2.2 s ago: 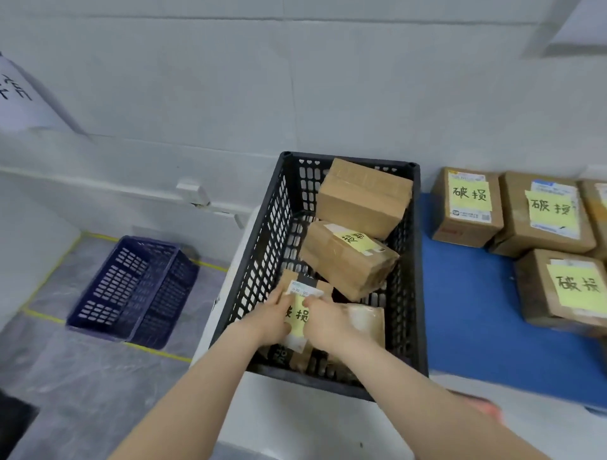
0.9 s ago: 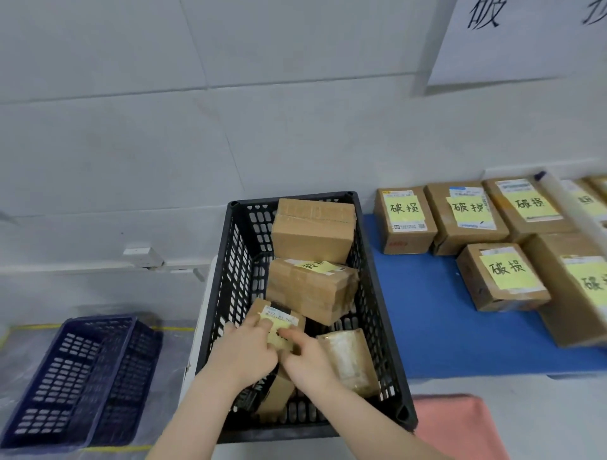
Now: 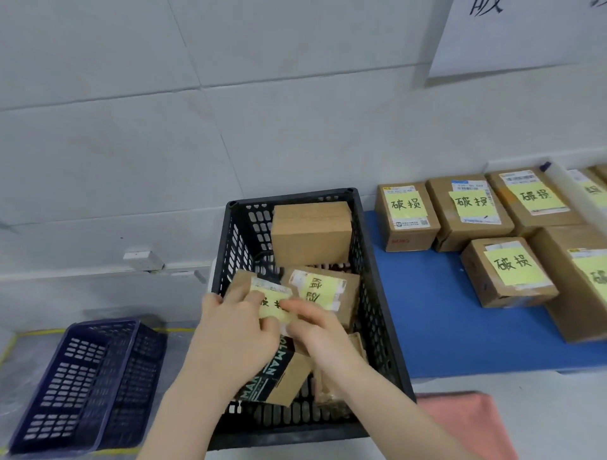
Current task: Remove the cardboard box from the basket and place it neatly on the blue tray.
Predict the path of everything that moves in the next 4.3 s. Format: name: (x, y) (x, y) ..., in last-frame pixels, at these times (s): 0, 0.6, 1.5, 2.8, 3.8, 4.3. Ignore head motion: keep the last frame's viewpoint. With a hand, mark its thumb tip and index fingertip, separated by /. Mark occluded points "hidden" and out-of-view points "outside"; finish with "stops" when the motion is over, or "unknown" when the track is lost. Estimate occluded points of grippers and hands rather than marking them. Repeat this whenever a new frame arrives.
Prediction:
cardboard box with black printed tape: (266, 337) (480, 269) (463, 294) (457, 279) stops
cardboard box with yellow 超期 note: (322, 294) (322, 294) (322, 294) (314, 307) (301, 306) (291, 298)
left hand: (266, 314)/(266, 302) (494, 295)/(474, 247) (464, 305)/(453, 270) (323, 316)/(305, 296) (308, 310)/(281, 294) (295, 309)/(273, 283)
right hand: (286, 327)/(274, 299) (520, 297)/(501, 256) (486, 308)/(467, 281) (344, 293)/(319, 281) (312, 299)/(290, 287) (304, 286)/(284, 277)

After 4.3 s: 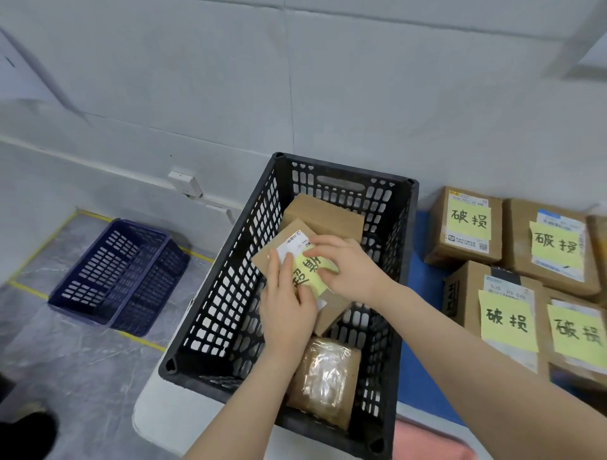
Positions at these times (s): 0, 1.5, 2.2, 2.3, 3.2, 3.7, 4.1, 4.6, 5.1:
cardboard box with yellow 超期 note: (303, 273) outside outside outside outside outside outside outside outside

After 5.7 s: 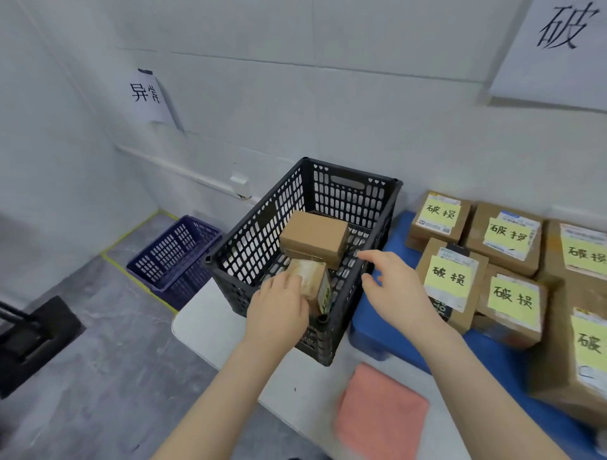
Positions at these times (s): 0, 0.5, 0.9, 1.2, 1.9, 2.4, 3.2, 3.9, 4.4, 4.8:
small taped box with red edge: (311, 283) (303, 295) (283, 279) (282, 270) (289, 267) (292, 230) (508, 303) outside outside outside
left hand: (298, 291)/(299, 277) (311, 280)/(321, 270) (283, 261)/(303, 265) (270, 263)/(278, 250) (283, 277)/(285, 246) (292, 239)/(300, 210) (483, 322)/(508, 274) outside outside outside
right hand: (367, 269)/(357, 247) (343, 253)/(337, 237) (309, 278)/(300, 268) (303, 280)/(294, 263) (300, 280)/(302, 258) (306, 249)/(313, 228) (517, 332)/(517, 295) outside outside outside

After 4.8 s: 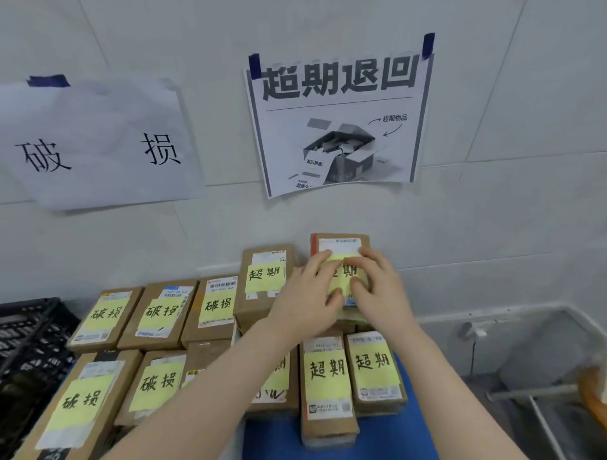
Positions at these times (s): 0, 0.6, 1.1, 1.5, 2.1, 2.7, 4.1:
small taped box with red edge: (340, 273) (325, 272) stops
left hand: (339, 290)/(340, 260) (325, 276)/(324, 260) (297, 273)/(300, 253) (86, 381)/(86, 351) outside outside outside
right hand: (354, 281)/(342, 261) (338, 270)/(328, 258) (332, 266)/(324, 253) (124, 360)/(114, 333) outside outside outside

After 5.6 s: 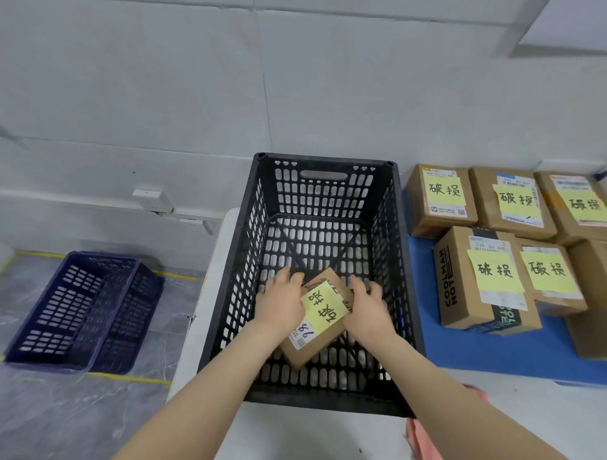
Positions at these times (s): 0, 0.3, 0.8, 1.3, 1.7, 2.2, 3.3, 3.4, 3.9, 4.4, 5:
cardboard box with 破损 note and handwritten number: (318, 316) (307, 308) (312, 288) (310, 301) (309, 293) (393, 221) outside outside outside stops
left hand: (294, 299)/(300, 273) (312, 338)/(296, 306) (292, 291)/(296, 269) (305, 304)/(301, 270) (305, 296)/(302, 263) (398, 234)/(398, 182) outside outside outside outside outside/(594, 296)
right hand: (346, 309)/(351, 277) (342, 313)/(323, 286) (343, 297)/(339, 277) (327, 307)/(319, 278) (315, 302)/(316, 268) (410, 237)/(418, 192) outside outside outside outside outside

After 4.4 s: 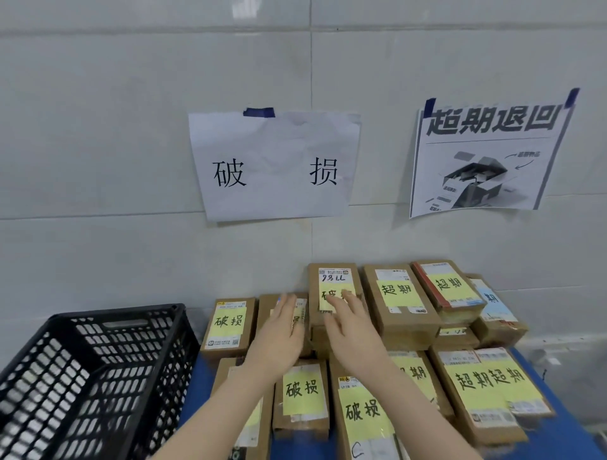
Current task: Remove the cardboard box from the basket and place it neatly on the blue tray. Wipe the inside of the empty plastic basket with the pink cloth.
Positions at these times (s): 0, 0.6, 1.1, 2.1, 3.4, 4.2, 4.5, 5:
left hand: (299, 319)/(294, 291) outside/(266, 424) outside outside outside outside outside outside
right hand: (328, 311)/(325, 291) (309, 445)/(303, 425) outside outside outside outside outside outside

